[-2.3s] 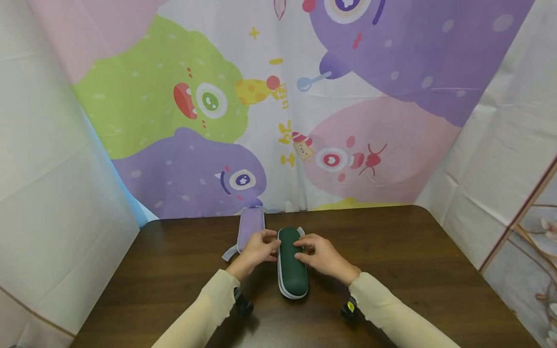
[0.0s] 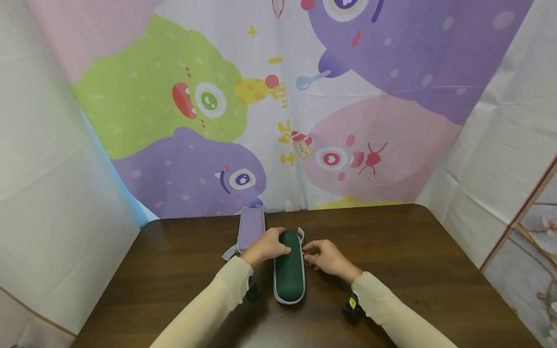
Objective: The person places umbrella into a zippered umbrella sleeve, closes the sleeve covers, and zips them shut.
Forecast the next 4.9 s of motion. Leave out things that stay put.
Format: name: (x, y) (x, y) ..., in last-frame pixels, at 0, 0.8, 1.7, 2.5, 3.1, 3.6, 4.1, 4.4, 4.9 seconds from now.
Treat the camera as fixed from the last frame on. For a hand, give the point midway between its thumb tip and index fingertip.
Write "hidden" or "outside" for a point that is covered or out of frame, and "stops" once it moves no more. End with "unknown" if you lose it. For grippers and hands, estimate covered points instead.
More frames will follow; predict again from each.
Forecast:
right hand: (299, 250) (298, 251) (300, 254) (302, 258) (302, 264) (302, 266) (303, 268) stops

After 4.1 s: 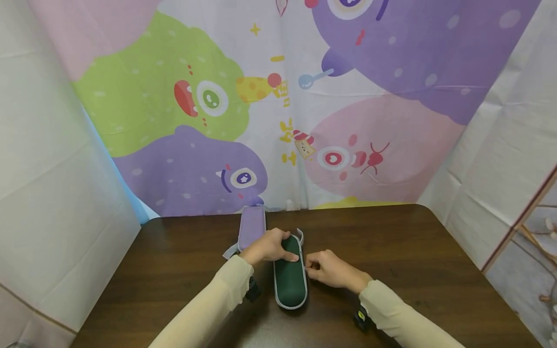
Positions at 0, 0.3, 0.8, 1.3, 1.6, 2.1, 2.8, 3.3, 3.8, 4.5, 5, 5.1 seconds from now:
right hand: (303, 268) (304, 269) (305, 270) (307, 275) (308, 279) (309, 282) (310, 284) (312, 287) (312, 291) (314, 295) (317, 294) (319, 294)

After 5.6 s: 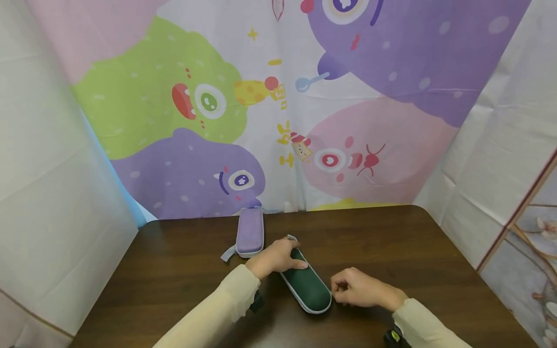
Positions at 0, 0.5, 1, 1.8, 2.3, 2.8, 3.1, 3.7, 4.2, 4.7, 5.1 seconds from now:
dark green zippered umbrella case: (303, 277) (312, 284) (316, 285) (309, 287) (299, 286) stops
left hand: (300, 250) (308, 263) (307, 272) (298, 282) (287, 282) stops
right hand: (331, 292) (341, 288) (342, 282) (329, 272) (318, 270) (318, 270) (320, 270) (321, 271) (324, 274) (327, 279) (328, 283)

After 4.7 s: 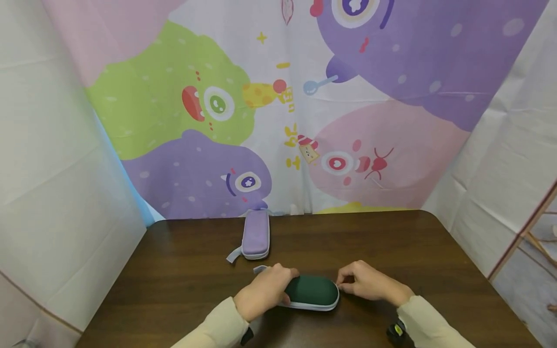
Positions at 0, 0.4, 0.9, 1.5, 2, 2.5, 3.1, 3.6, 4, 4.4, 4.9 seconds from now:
left hand: (291, 285) (291, 286) (291, 286) (288, 288) (289, 288) (288, 288) (289, 286) (293, 287) (296, 283) (300, 280) (304, 258)
right hand: (332, 283) (333, 287) (336, 294) (337, 292) (337, 290) (338, 290) (334, 283) (330, 266) (323, 256) (317, 252) (312, 250)

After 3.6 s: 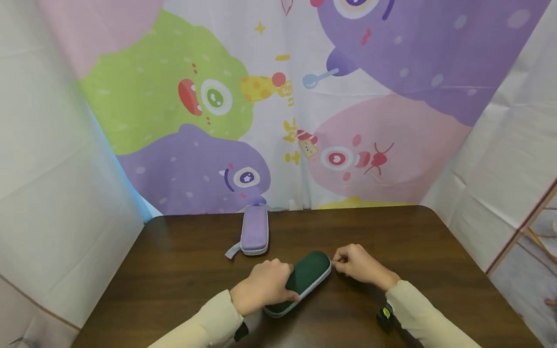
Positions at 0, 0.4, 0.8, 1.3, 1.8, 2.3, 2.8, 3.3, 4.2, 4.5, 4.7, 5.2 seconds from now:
dark green zippered umbrella case: (299, 283) (301, 283) (303, 285) (301, 286) (305, 286) (301, 286) (300, 287) (299, 287) (295, 278) (296, 274) stops
left hand: (292, 283) (295, 279) (299, 276) (303, 254) (311, 248) (308, 249) (307, 250) (304, 249) (298, 240) (298, 240) stops
right hand: (329, 261) (322, 252) (316, 247) (311, 246) (313, 246) (312, 247) (315, 249) (315, 251) (305, 248) stops

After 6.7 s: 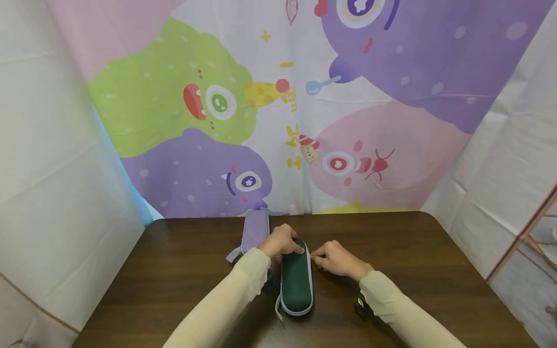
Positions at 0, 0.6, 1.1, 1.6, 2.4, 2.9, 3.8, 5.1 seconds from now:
right hand: (306, 255) (307, 258) (308, 260) (308, 260) (307, 262) (308, 265) (309, 273) (310, 285)

